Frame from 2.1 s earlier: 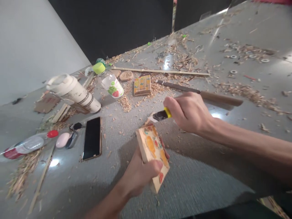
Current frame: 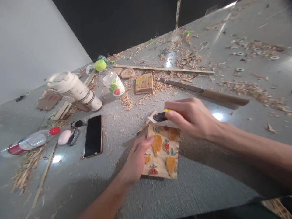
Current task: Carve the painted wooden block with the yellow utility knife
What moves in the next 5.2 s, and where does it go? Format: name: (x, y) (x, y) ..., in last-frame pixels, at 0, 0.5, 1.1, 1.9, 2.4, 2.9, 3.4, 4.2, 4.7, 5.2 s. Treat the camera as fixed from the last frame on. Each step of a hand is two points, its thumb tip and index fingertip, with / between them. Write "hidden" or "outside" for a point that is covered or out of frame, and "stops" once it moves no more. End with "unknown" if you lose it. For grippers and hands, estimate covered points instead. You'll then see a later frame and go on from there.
painted wooden block: (162, 151) (155, 142) (149, 131) (145, 140) (144, 137) (141, 134) (141, 135) (141, 135) (141, 136) (143, 139)
yellow utility knife: (165, 115) (165, 115) (170, 109) (167, 116) (166, 120) (164, 125) (164, 127) (166, 126) (165, 128) (168, 115)
left hand: (153, 136)/(162, 131) (138, 125)/(163, 126) (154, 137)/(140, 115) (148, 133)/(136, 135) (150, 132)/(139, 132) (157, 133)/(138, 133) (152, 129)/(137, 137) (158, 134)/(137, 137) (157, 133)/(137, 136) (158, 134)/(140, 139)
right hand: (161, 114)/(176, 120) (154, 122)/(167, 123) (156, 117)/(167, 118) (163, 123)/(174, 120) (166, 123)/(175, 123) (165, 128)/(172, 128) (166, 130)/(174, 131) (169, 128)/(175, 130) (167, 131)/(175, 132) (169, 120)/(176, 121)

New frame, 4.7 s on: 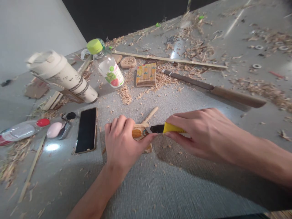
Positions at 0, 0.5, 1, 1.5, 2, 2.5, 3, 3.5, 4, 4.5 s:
painted wooden block: (139, 135) (142, 139) (140, 138) (140, 139) (139, 137) (141, 139) (140, 139) (139, 141) (145, 143) (142, 139)
yellow utility knife: (167, 128) (173, 114) (171, 128) (169, 130) (167, 129) (173, 124) (170, 130) (168, 127) (177, 106) (174, 120)
left hand: (158, 133)/(135, 135) (160, 134)/(138, 138) (160, 137)/(137, 136) (157, 133)/(136, 138) (156, 133)/(134, 138) (161, 137)/(137, 138) (160, 137)/(137, 138) (154, 132)/(136, 139) (164, 160)/(148, 127) (152, 151)/(141, 119)
right hand: (170, 131)/(178, 132) (174, 119)/(181, 120) (170, 132)/(182, 133) (168, 133)/(178, 132) (166, 130)/(177, 133) (169, 127)/(180, 128) (168, 135)/(180, 134) (169, 129)/(181, 129) (170, 113)/(180, 110) (169, 126)/(183, 125)

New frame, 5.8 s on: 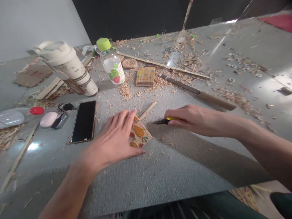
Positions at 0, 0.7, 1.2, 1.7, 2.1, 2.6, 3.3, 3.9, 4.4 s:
painted wooden block: (138, 133) (137, 134) (138, 135) (132, 132) stops
yellow utility knife: (168, 120) (154, 128) (154, 129) (160, 139) (151, 126) (149, 126) (148, 126) (150, 129) (153, 129)
left hand: (143, 151)/(136, 111) (140, 149)/(141, 113) (140, 149)/(143, 114) (139, 147)/(138, 112) (136, 146)/(135, 113) (137, 147)/(135, 115) (136, 146)/(135, 114) (137, 147)/(135, 114) (138, 148)/(135, 115)
right hand: (168, 121)/(177, 125) (150, 119)/(167, 129) (152, 120)/(167, 130) (156, 127)/(172, 136) (149, 117)/(164, 128) (146, 118)/(161, 126) (147, 118)/(159, 126) (148, 120)/(162, 129) (151, 121)/(162, 128)

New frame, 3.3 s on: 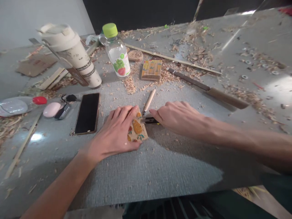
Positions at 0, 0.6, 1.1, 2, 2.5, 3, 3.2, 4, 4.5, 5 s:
yellow utility knife: (153, 120) (154, 124) (157, 124) (162, 132) (159, 135) (156, 120) (155, 120) (160, 127) stops
right hand: (152, 112)/(164, 121) (154, 114)/(167, 124) (157, 115)/(167, 123) (158, 121)/(170, 128) (156, 122)/(172, 132) (155, 114)/(163, 121) (154, 114)/(163, 120) (159, 131)/(165, 126) (157, 128)/(163, 125) (158, 130)/(165, 128)

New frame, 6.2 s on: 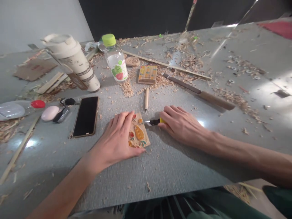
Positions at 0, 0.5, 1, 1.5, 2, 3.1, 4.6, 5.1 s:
yellow utility knife: (159, 122) (162, 134) (162, 136) (167, 117) (164, 135) (164, 136) (167, 138) (167, 137)
left hand: (143, 149)/(137, 113) (142, 148)/(130, 107) (138, 147)/(132, 115) (141, 152)/(136, 120) (140, 149)/(132, 117) (140, 148)/(132, 118) (142, 150)/(134, 120) (141, 150)/(134, 120)
right hand: (157, 124)/(162, 122) (159, 137)/(165, 135) (159, 138)/(166, 136) (163, 124)/(168, 124) (162, 139)/(168, 136) (162, 140)/(167, 136) (164, 142)/(168, 137) (164, 141)/(168, 136)

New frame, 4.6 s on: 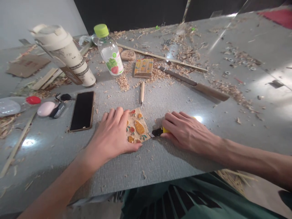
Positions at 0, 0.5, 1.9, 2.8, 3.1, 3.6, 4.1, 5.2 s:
yellow utility knife: (162, 130) (163, 129) (160, 130) (164, 132) (164, 133) (161, 127) (166, 136) (163, 132)
right hand: (160, 134)/(164, 130) (160, 132)/(164, 128) (158, 133)/(163, 129) (161, 136)/(165, 131) (161, 137)/(166, 132) (158, 132)/(164, 128) (163, 141)/(167, 135) (160, 136)/(165, 132)

